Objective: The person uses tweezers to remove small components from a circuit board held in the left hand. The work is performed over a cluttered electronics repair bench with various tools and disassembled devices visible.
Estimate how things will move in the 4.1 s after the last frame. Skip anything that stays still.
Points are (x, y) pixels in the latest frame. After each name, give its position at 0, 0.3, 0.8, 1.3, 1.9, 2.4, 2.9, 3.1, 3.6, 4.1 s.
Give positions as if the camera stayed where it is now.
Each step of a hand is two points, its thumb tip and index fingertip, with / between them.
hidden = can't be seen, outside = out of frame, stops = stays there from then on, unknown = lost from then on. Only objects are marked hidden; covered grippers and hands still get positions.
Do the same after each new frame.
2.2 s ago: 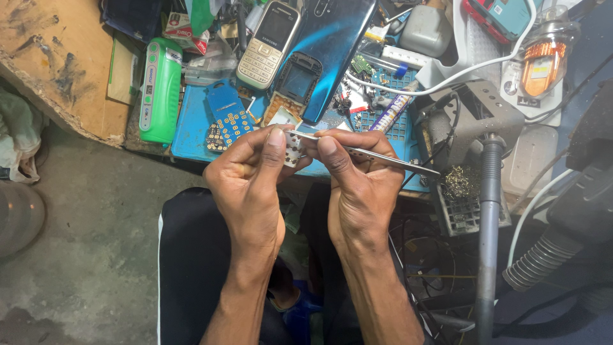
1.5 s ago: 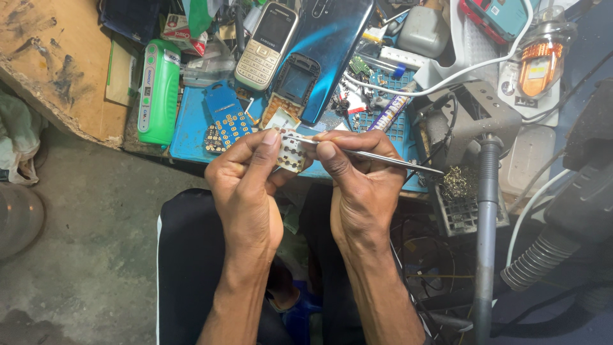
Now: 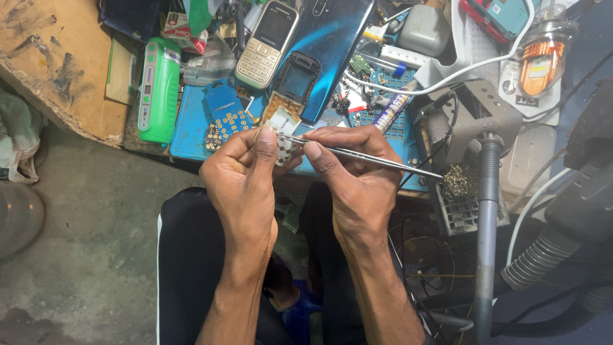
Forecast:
small white keypad circuit board: (284, 149) (284, 149) (285, 144) (240, 134) (246, 135) (259, 137) (288, 150) stops
metal tweezers: (362, 156) (362, 155) (366, 152) (366, 152) (350, 156) (380, 154) (367, 152) (368, 152) (374, 150) (365, 154)
left hand: (269, 127)/(283, 131) (272, 130)/(283, 132) (270, 128)/(288, 134) (221, 121)/(238, 124) (228, 121)/(246, 127) (242, 124)/(257, 127) (273, 131)/(285, 121) (266, 132)/(285, 116) (295, 144)/(271, 113) (298, 147)/(270, 118)
right hand: (311, 147)/(327, 140) (313, 146)/(327, 141) (321, 143)/(334, 137) (309, 147)/(320, 143) (301, 152)/(314, 149) (326, 136)/(341, 128) (317, 142)/(328, 135) (319, 141)/(331, 136) (331, 139)/(342, 132) (314, 146)/(328, 138)

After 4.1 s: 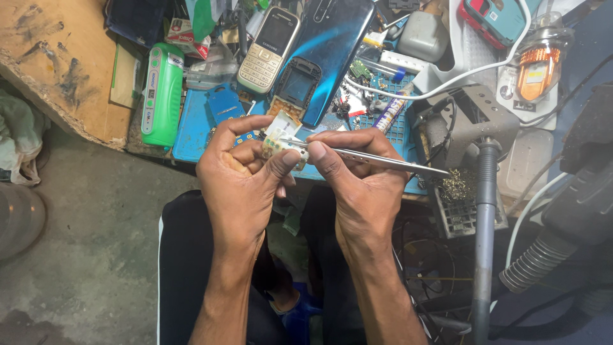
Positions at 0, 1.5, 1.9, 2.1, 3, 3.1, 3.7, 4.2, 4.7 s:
left hand: (300, 149)/(273, 121) (272, 135)/(279, 127) (277, 136)/(284, 130) (277, 136)/(284, 130) (275, 136)/(277, 132) (274, 136)/(277, 131) (276, 137)/(279, 133) (271, 137)/(284, 137) (265, 139)/(278, 142)

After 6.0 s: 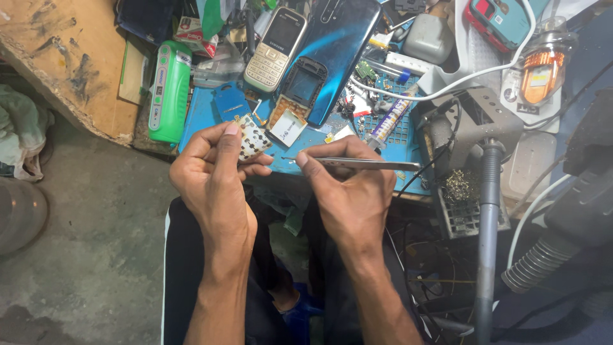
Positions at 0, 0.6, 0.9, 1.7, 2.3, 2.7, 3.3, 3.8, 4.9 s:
small white keypad circuit board: (251, 139) (255, 139) (270, 135) (294, 140) (304, 144) (302, 141) (289, 140) (288, 139) (291, 144)
metal tweezers: (354, 163) (351, 165) (375, 153) (368, 157) (369, 156) (369, 155) (371, 157) (369, 158) (364, 158)
left hand: (232, 126)/(242, 128) (238, 127)/(245, 123) (256, 125)/(259, 118) (295, 142)/(289, 103) (305, 145)/(290, 100) (300, 143)/(298, 119) (288, 136)/(288, 125) (287, 134)/(290, 122) (288, 137)/(293, 129)
right hand: (304, 155)/(312, 157) (303, 152)/(314, 149) (324, 143)/(338, 135) (322, 146)/(334, 140) (324, 144)/(336, 141) (325, 145)/(337, 140) (326, 145)/(338, 139) (322, 145)/(339, 135) (320, 147)/(331, 139)

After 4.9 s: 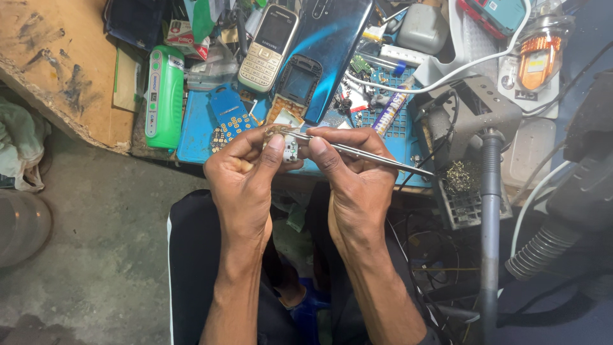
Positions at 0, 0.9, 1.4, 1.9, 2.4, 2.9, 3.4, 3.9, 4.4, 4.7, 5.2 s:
small white keypad circuit board: (284, 143) (282, 144) (282, 146) (282, 146) (284, 149) (285, 151) (283, 151) (240, 143) (252, 145) (254, 146) (269, 139)
metal tweezers: (358, 153) (356, 154) (356, 154) (356, 155) (359, 157) (360, 158) (361, 157) (368, 157) (345, 162) (346, 163) (366, 154)
left hand: (280, 136)/(286, 127) (275, 133)/(283, 130) (275, 133)/(281, 129) (276, 135)/(280, 128) (278, 136)/(282, 128) (273, 135)/(286, 132) (269, 133)/(285, 138) (224, 127)/(236, 130) (237, 130)/(250, 134) (242, 129)/(253, 135) (257, 126)/(269, 121)
right hand: (313, 144)/(323, 135) (314, 146)/(328, 136) (314, 146)/(324, 138) (315, 147)/(325, 139) (313, 147)/(327, 139) (316, 148)/(331, 142) (316, 150)/(331, 144) (305, 146)/(319, 144) (298, 155)/(306, 155) (299, 155)/(309, 151) (320, 141)/(332, 134)

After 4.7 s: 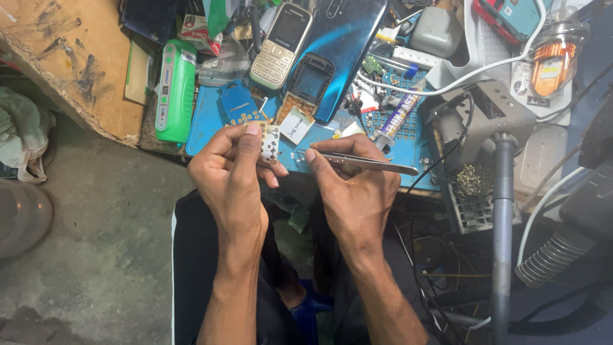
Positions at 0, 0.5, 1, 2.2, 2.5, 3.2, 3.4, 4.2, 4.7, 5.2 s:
small white keypad circuit board: (266, 142) (282, 135) (295, 139) (293, 135) (293, 137) (292, 138) (293, 139) (297, 137) (259, 129) (252, 131)
metal tweezers: (358, 162) (380, 153) (373, 154) (372, 156) (371, 155) (370, 155) (370, 157) (376, 160) (378, 153) (354, 161)
left hand: (255, 125)/(265, 131) (271, 121)/(282, 118) (288, 128)/(296, 119) (290, 131)/(296, 129) (290, 133)/(294, 129) (288, 133)/(294, 130) (289, 134)/(295, 131) (293, 134)/(299, 133) (253, 123)/(262, 123) (248, 122)/(254, 126)
right hand: (311, 152)/(321, 149) (334, 139)/(346, 132) (327, 142)/(340, 138) (327, 144)/(342, 136) (325, 145)/(341, 137) (324, 146)/(339, 138) (322, 148)/(337, 140) (327, 147)/(343, 146) (330, 143)/(345, 137) (303, 154)/(312, 153)

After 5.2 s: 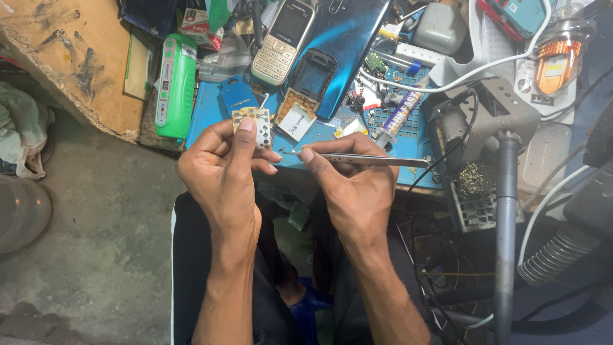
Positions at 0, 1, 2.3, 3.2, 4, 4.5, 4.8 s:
small white keypad circuit board: (254, 127) (256, 129) (315, 139) (298, 133) (289, 134) stops
metal tweezers: (356, 159) (350, 163) (381, 153) stops
left hand: (250, 118)/(256, 123) (251, 119)/(259, 124) (315, 146)/(311, 128) (302, 138)/(306, 125) (292, 129)/(298, 125) stops
right hand: (306, 152)/(315, 151) (303, 151)/(311, 144) (347, 137)/(357, 133) (341, 138)/(355, 133) (334, 143)/(352, 135) stops

